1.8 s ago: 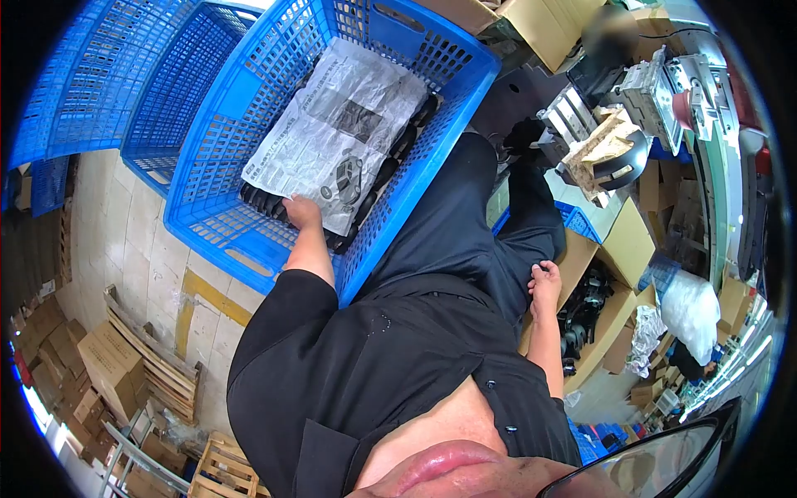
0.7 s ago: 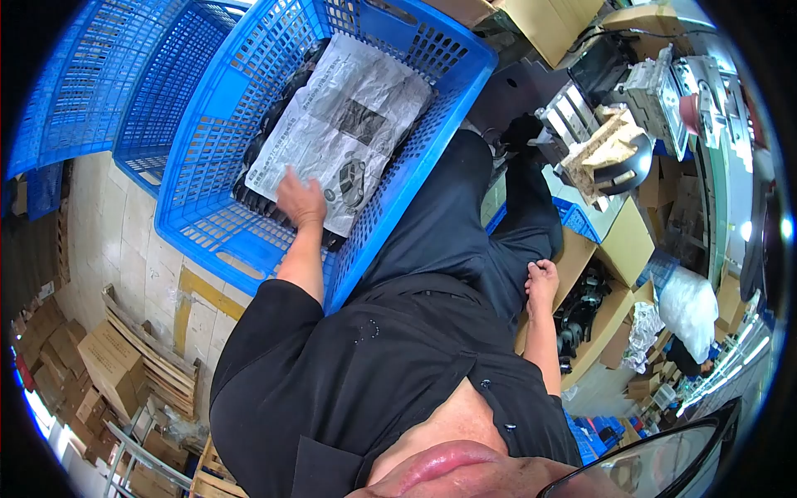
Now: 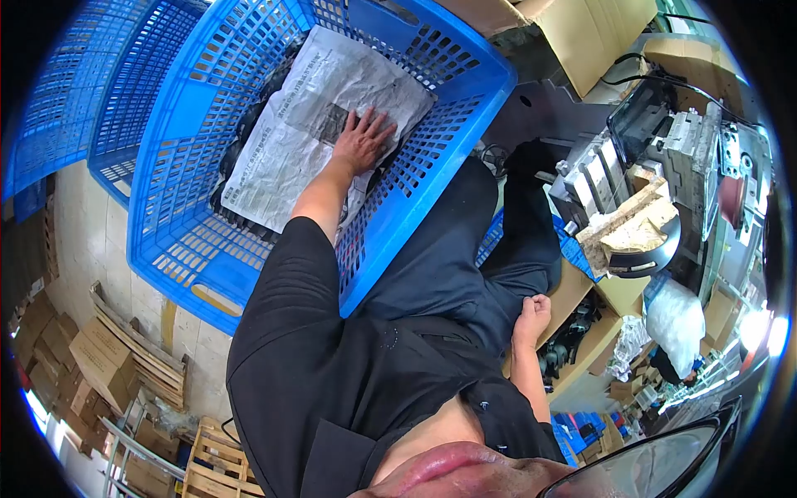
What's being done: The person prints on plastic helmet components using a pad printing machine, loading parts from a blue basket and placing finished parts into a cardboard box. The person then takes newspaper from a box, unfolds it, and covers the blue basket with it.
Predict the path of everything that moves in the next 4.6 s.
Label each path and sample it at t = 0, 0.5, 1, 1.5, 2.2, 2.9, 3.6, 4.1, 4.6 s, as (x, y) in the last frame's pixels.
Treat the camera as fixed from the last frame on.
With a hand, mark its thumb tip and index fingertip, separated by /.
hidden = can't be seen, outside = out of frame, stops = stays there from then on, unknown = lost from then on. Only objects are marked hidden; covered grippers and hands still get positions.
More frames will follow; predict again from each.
black-and-white newspaper sheet: (321, 129) (335, 121) outside stops
newspaper sheet with color pictures: hidden hidden outside outside outside outside (402, 212) (443, 184) (401, 197)
left hand: (384, 147)/(395, 124) (393, 147)/(401, 125) (399, 150)/(402, 126) (458, 63)/(452, 41) outside unknown
right hand: (528, 298)/(531, 300) (530, 297)/(531, 299) (531, 300)/(534, 302) (532, 299)/(534, 300) (535, 298)/(535, 299) (527, 296)/(531, 293) (476, 311)/(502, 251) (528, 313)/(556, 291) (506, 327)/(510, 294)

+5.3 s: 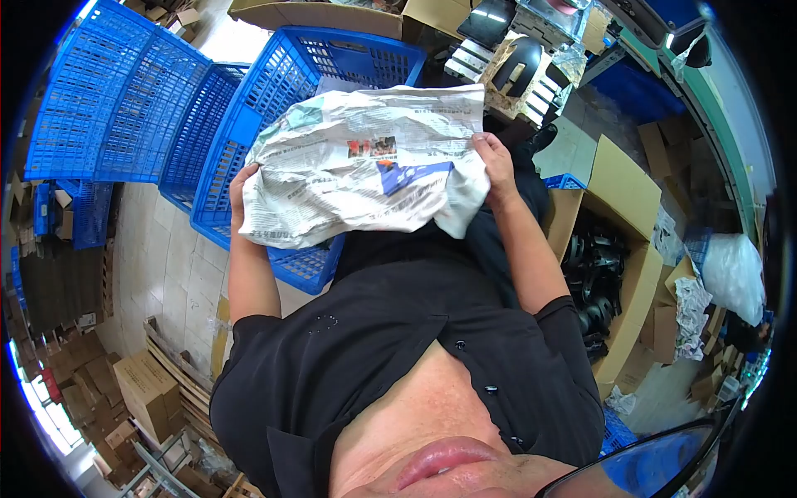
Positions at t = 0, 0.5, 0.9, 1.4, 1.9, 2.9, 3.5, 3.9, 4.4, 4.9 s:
newspaper sheet with color pictures: (367, 162) (377, 172) (375, 171) (383, 195) (389, 189) (384, 200) (379, 199) (369, 171) (341, 142) (299, 154)
left hand: (256, 163)/(277, 155) (291, 192)/(295, 179) (287, 175)/(287, 171) (287, 176)/(294, 188) (301, 158)/(303, 164) (293, 179)/(295, 170) (288, 176)/(287, 168) (290, 174)/(291, 174) (278, 183)/(276, 186) (264, 208)/(259, 218)
right hand: (476, 135)/(468, 138) (480, 155)/(476, 149) (475, 166)/(474, 163) (472, 170)/(478, 150) (472, 125)/(470, 126) (481, 129)/(479, 122) (472, 115)/(469, 116) (453, 125)/(468, 116) (442, 127)/(446, 118) (419, 124)/(426, 109)

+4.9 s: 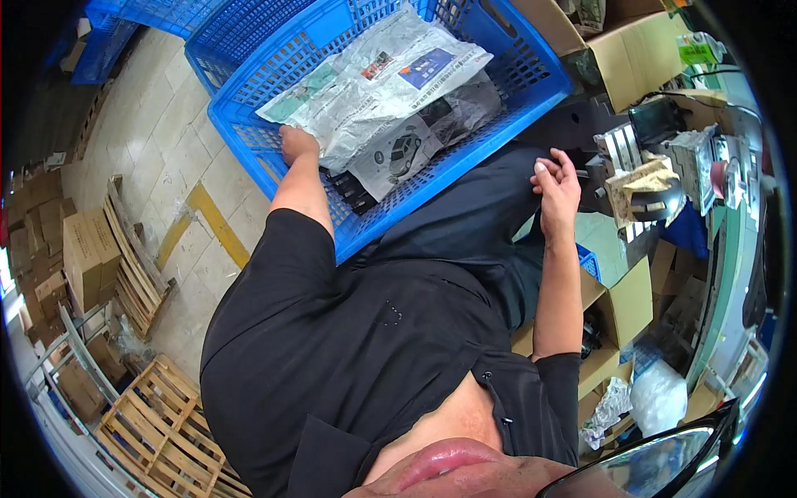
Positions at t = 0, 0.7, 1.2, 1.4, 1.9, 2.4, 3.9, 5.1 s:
newspaper sheet with color pictures: (371, 87) (379, 99) (375, 100) (379, 100) (381, 99) (392, 91) stops
curved black plastic helmet part: hidden hidden hidden hidden hidden hidden (583, 332) (639, 295)
left hand: (299, 125)/(288, 133) (347, 124)/(325, 106) (348, 125)/(317, 117) (349, 122)/(318, 111) (412, 141)/(406, 114) (410, 143)/(406, 114) (401, 162)/(394, 143) (671, 244)/(682, 204)
right hand: (539, 163)/(549, 149) (537, 188)/(545, 177) (529, 198)/(539, 185) (527, 194)/(538, 183) (526, 193)/(537, 183) (527, 193)/(539, 183) (571, 335)/(585, 337) (637, 306)/(645, 294)

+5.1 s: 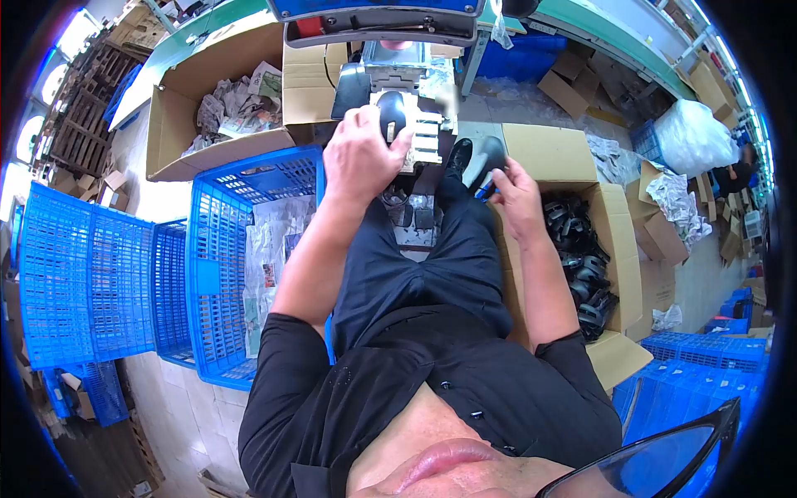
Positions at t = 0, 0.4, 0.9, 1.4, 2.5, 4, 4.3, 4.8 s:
curved black plastic helmet part: (391, 115) (339, 117) (303, 214) (300, 219) (336, 206) hidden hidden hidden
curved black plastic helmet part: (487, 164) (405, 121) (391, 125) stops
left hand: (408, 132)/(373, 111) (357, 129)/(331, 138) (310, 211)/(297, 219) (297, 215)/(290, 225) (331, 210)/(328, 205) (308, 270)/(312, 270) (307, 268)/(310, 266) (381, 142)/(361, 123)
right hand: (494, 172)/(494, 155) (409, 129)/(417, 105) (439, 106)/(471, 64) outside outside (558, 203)/(573, 211) (553, 206)/(566, 206) (549, 242)/(560, 232)

